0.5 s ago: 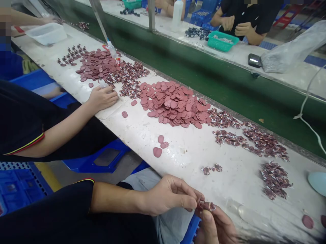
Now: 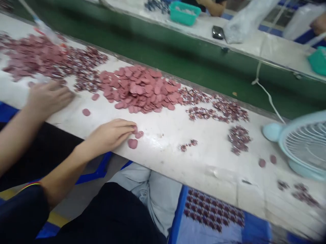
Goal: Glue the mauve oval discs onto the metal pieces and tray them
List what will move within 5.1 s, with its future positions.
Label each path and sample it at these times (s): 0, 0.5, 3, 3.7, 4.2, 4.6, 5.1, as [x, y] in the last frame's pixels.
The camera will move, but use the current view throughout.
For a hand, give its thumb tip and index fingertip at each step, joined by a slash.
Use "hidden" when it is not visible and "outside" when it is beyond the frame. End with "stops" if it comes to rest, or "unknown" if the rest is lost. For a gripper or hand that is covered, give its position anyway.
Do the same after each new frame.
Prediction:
mauve oval disc: [211, 216] [228, 236] hidden hidden hidden hidden hidden
mauve oval disc: [135, 131] [137, 130] [169, 184] [166, 180] [160, 172] [156, 171] [162, 175]
small metal piece: [213, 215] [228, 234] hidden hidden hidden hidden hidden
small metal piece: [183, 148] [183, 148] [183, 148] [183, 148] [183, 148] [186, 149] [187, 188]
clear needle-tip glue bottle: [222, 174] [222, 174] hidden [227, 184] [223, 178] [220, 173] [220, 173]
left hand: [132, 133]/[137, 133] [136, 133]/[135, 129] [165, 182]/[173, 177] [162, 178]/[172, 174] [157, 170]/[166, 167] [154, 171]/[162, 167] [160, 179]/[166, 171]

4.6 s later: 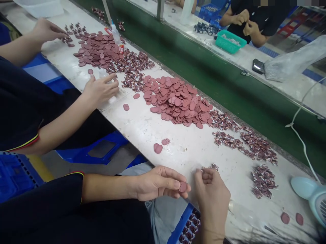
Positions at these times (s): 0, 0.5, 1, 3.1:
mauve oval disc: [182, 186] [187, 192] [191, 198] outside
small metal piece: [205, 171] [203, 213] [203, 205] outside
left hand: [183, 186]/[186, 183] [186, 195]/[189, 188] [188, 205]/[193, 195] [169, 143]/[167, 140]
right hand: [198, 168]/[202, 171] [198, 219]/[199, 212] unknown

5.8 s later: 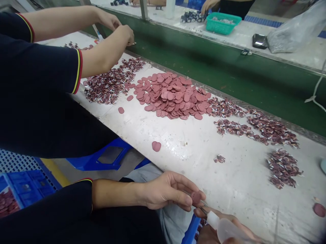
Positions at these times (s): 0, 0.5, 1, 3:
mauve oval disc: [196, 198] [194, 194] [187, 182] [200, 201]
small metal piece: [220, 159] [220, 159] [220, 160] [207, 201]
left hand: [193, 204]/[197, 192] [191, 197]/[195, 187] [185, 185]/[189, 177] [198, 214]/[195, 202]

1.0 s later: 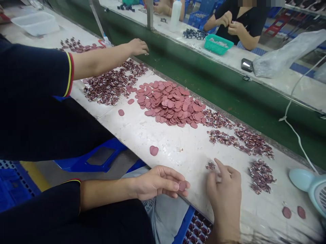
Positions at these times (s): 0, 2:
mauve oval disc: [182, 186] [193, 204]
small metal piece: [211, 167] [199, 204]
left hand: [181, 189]/[184, 182] [192, 216]/[189, 205]
right hand: [213, 170]/[214, 161] [191, 206]/[195, 205]

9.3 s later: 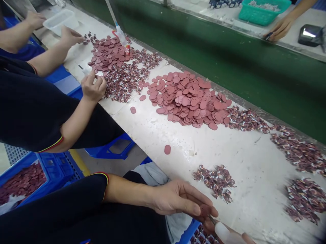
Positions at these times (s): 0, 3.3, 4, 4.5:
mauve oval disc: [205, 211] [209, 216] outside outside
small metal piece: hidden [216, 218] outside outside
left hand: [198, 213]/[212, 205] [207, 225]/[202, 214] [169, 155]/[171, 152] [169, 155]/[173, 151]

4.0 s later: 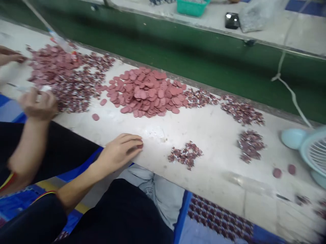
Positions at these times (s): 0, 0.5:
mauve oval disc: [224, 229] outside
small metal piece: [226, 228] outside

